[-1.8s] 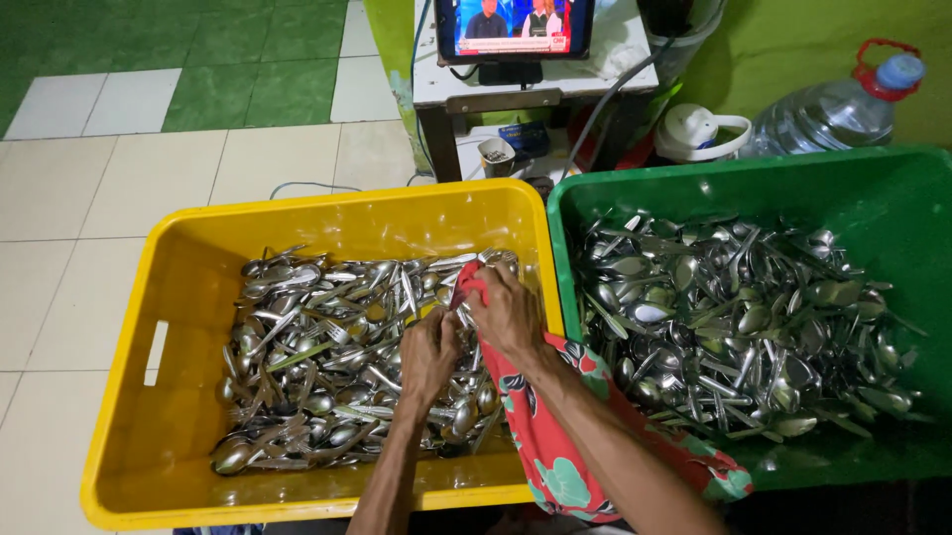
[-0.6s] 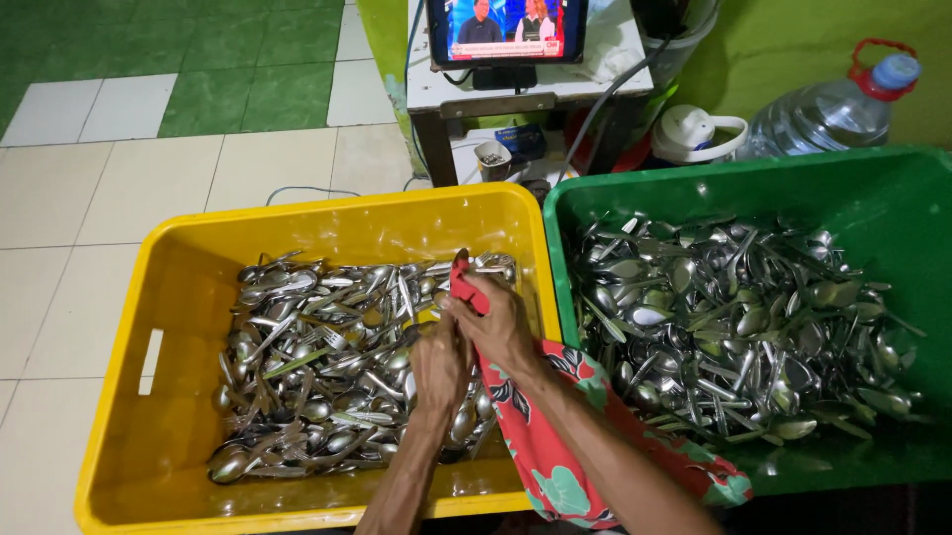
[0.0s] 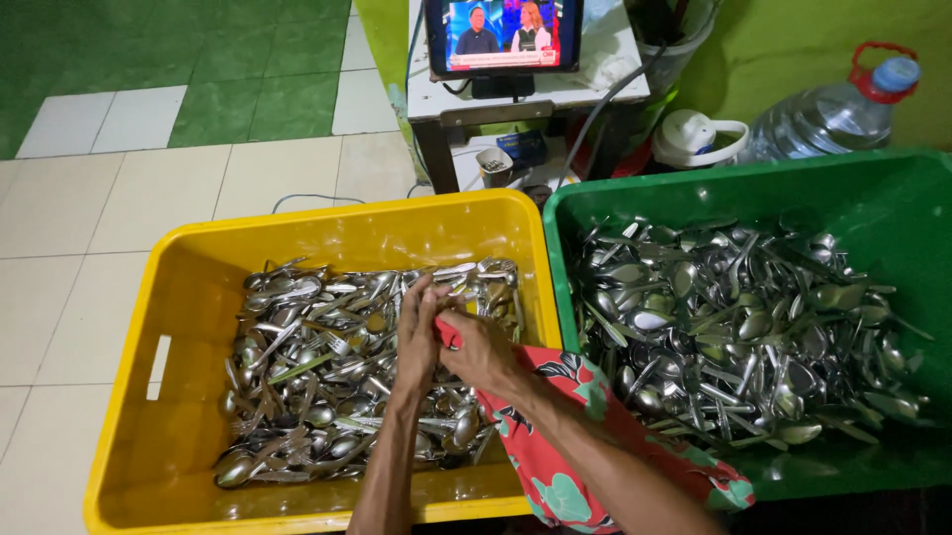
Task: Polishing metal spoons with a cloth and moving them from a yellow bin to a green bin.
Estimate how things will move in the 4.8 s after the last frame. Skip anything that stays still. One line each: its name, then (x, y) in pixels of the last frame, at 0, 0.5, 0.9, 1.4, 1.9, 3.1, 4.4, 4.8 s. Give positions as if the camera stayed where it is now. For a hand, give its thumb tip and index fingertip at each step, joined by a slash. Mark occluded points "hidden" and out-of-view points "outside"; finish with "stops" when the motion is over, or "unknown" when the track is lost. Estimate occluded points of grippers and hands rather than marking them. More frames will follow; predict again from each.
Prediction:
metal spoon: (439, 312) (395, 338) (406, 319) (423, 312) (404, 314) (435, 296) (386, 288) (457, 311)
left hand: (427, 294)/(430, 276) (364, 301)/(370, 305) (365, 306)/(375, 309) (384, 309)/(390, 315) (350, 317)/(361, 319) (384, 293)/(418, 279) (377, 302)/(400, 312) (450, 334)/(469, 340)
right hand: (434, 345)/(437, 334) (433, 377)/(418, 358) (458, 324)/(467, 312) (468, 302)/(476, 291) (469, 314)/(465, 276) (443, 314)/(443, 304) (472, 301)/(479, 291) (462, 294)/(453, 273)

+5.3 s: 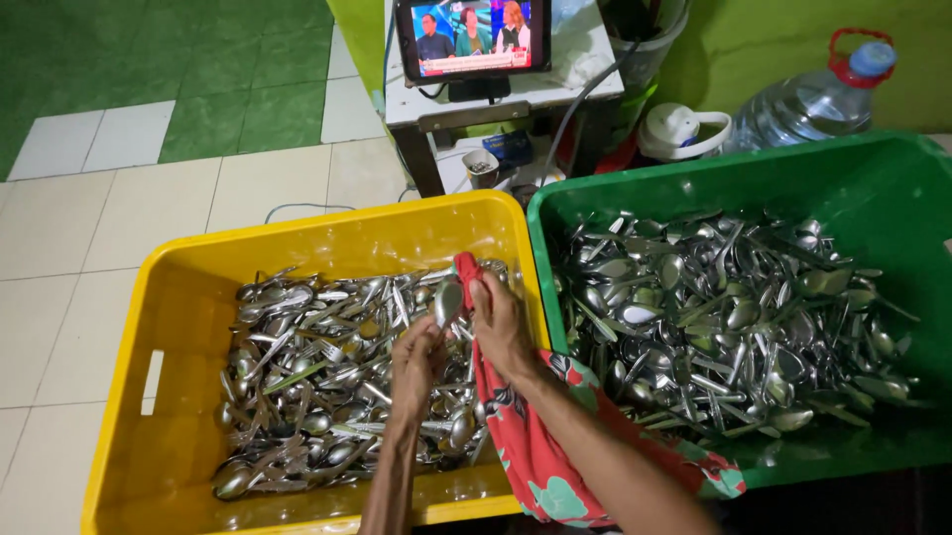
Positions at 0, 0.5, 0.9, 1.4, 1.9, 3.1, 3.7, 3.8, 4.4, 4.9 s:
metal spoon: (445, 309) (466, 292) (409, 347) (407, 334) (406, 325) (412, 334) (389, 330) (388, 331) (431, 324) (333, 350)
left hand: (429, 334)/(443, 326) (439, 322)/(452, 311) (383, 315)/(399, 295) (378, 315)/(414, 306) (373, 317)/(377, 315) (399, 315)/(420, 312) (360, 316)/(371, 308) (379, 317)/(370, 304) (407, 321)/(430, 305) (294, 338)/(306, 318)
right hand: (476, 286)/(470, 285) (462, 308)/(464, 330) (447, 329)/(448, 336) (423, 365)/(424, 375) (442, 338)/(448, 324) (461, 309)/(449, 316) (422, 361)/(444, 390) (430, 337)/(445, 366) (429, 332)/(432, 331) (432, 396)/(422, 378)

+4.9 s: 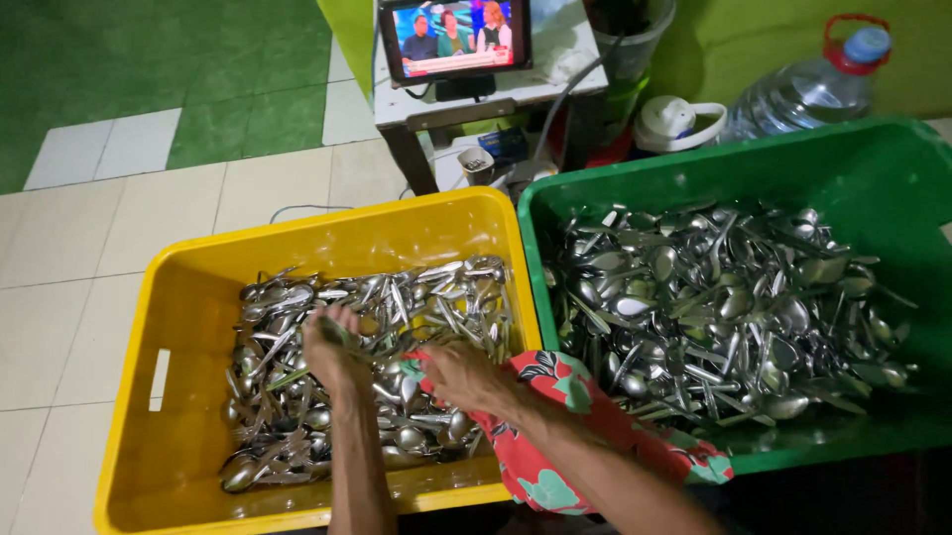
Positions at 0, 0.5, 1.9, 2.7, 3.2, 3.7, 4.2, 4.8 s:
red floral cloth: (562, 440) (515, 388) (556, 400) (546, 374) (553, 389) (554, 391) (548, 388) (560, 392)
metal spoon: (342, 340) hidden hidden (611, 293) stops
left hand: (304, 328)/(316, 309) (365, 297)/(399, 271) (515, 392)/(499, 322) (489, 386)/(493, 354) (450, 296)/(454, 291) (422, 325)/(415, 325) (413, 343)/(412, 337) (430, 320)/(442, 334)
right hand: (439, 386)/(430, 369) (457, 279)/(450, 264) (571, 325)/(552, 291) (496, 265)/(499, 240) (468, 261)/(481, 247) (477, 254)/(475, 256) (478, 266)/(482, 239) (467, 268)/(473, 253)

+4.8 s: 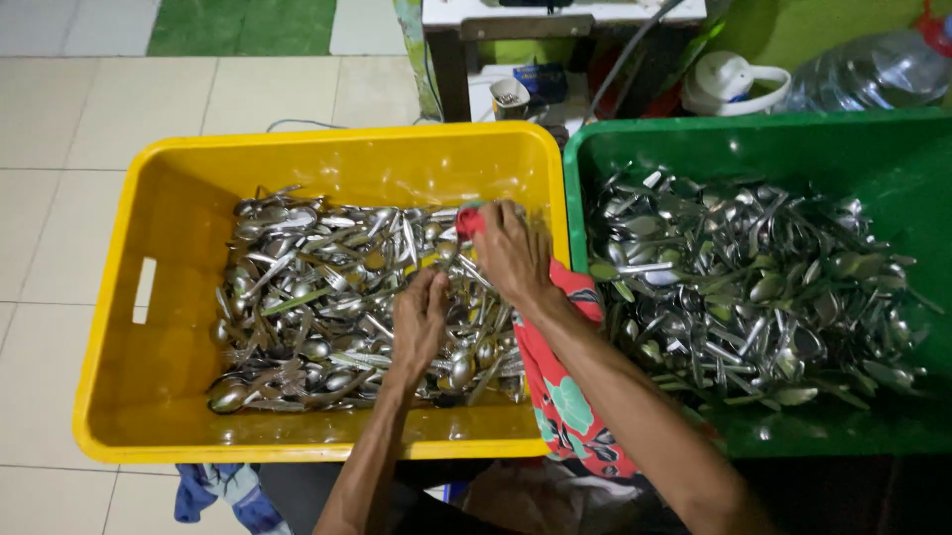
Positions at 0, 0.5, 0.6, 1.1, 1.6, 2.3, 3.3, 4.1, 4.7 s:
red floral cloth: (565, 364) (558, 357) (552, 359) (541, 354) (554, 351) (570, 384) (564, 386) (548, 375) (564, 397)
metal spoon: (443, 263) (449, 246) (451, 236) (455, 250) (440, 240) (445, 233) (457, 228) (463, 223) (438, 229)
left hand: (444, 281)/(454, 295) (430, 274)/(444, 293) (424, 274)/(441, 292) (422, 285)/(433, 308) (416, 280)/(433, 299) (428, 288)/(440, 287) (442, 290)/(448, 265) (462, 294)/(456, 296) (425, 298)/(437, 317)
right hand: (482, 229)/(490, 214) (497, 209)/(503, 203) (500, 219)/(500, 214) (492, 222)/(491, 200) (524, 211)/(525, 184) (448, 278)/(425, 255) (466, 259)/(456, 232) (461, 257)/(472, 247) (450, 272)/(433, 256)

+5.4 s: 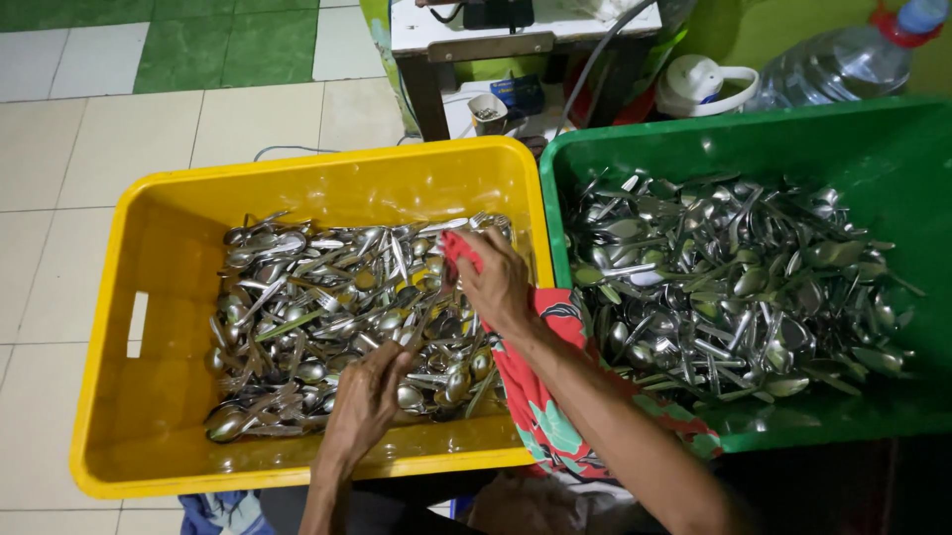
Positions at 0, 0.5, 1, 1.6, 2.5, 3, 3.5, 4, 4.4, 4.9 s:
red floral cloth: (550, 383) (530, 383) (532, 384) (535, 391) (555, 396) (560, 406) (564, 404) (558, 405) (552, 398) (523, 368)
metal spoon: (427, 315) (404, 311) (437, 269) (431, 264) (429, 283) (416, 297) (421, 300) (419, 300) (390, 293) (343, 282)
left hand: (409, 356)/(412, 376) (363, 355)/(370, 380) (464, 321)/(458, 309) (432, 253)/(423, 257) (415, 293)/(425, 342) (403, 306)/(427, 313) (422, 326)/(424, 334) (418, 328)/(419, 328) (404, 327)/(408, 301) (364, 279)/(374, 287)
right hand: (467, 258)/(460, 232) (440, 276)/(429, 269) (440, 253)/(443, 256) (428, 244)/(436, 248) (452, 265)/(441, 246) (425, 305)/(410, 290) (424, 311)/(410, 299) (444, 280)/(431, 268) (466, 265)/(471, 242) (470, 262)/(475, 238)

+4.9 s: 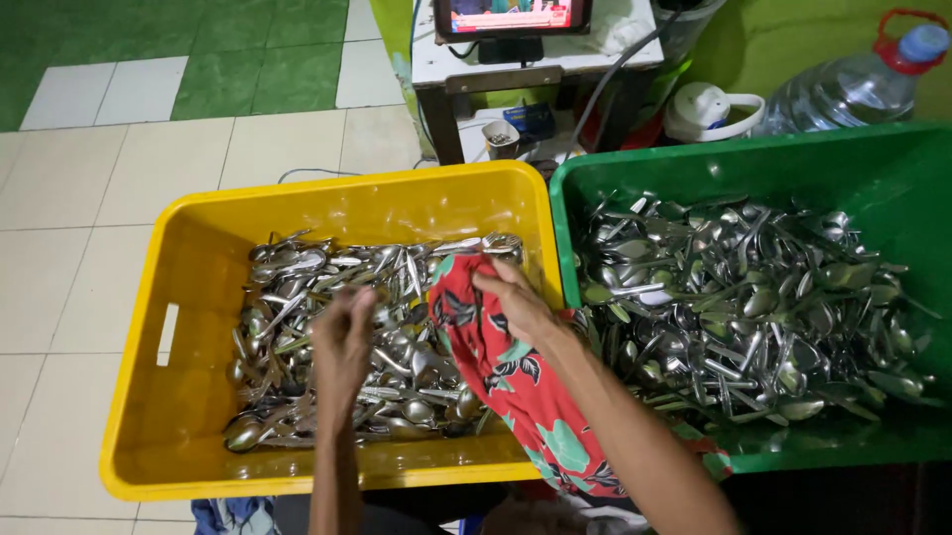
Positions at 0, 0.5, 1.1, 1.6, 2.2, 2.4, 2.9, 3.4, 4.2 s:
red floral cloth: (528, 383) (541, 410) (541, 401) (527, 358) (537, 369) (538, 375) (542, 378) (562, 371) (556, 368)
metal spoon: (354, 296) (432, 297) (324, 287) (405, 307) (431, 306) (418, 296) (388, 296) (482, 375) (445, 310)
left hand: (374, 293)/(383, 301) (433, 278)/(429, 306) (329, 278)/(341, 279) (434, 303)/(433, 303) (426, 299)/(471, 302) (437, 286)/(459, 291) (429, 305)/(418, 303) (489, 393)/(507, 377) (469, 310)/(456, 278)
right hand: (477, 279)/(482, 255) (452, 305)/(438, 320) (448, 298)/(442, 302) (509, 239)/(507, 256) (524, 265)/(489, 245) (522, 267)/(490, 254) (536, 336)/(500, 311) (530, 263)/(512, 240) (545, 274)/(504, 242)

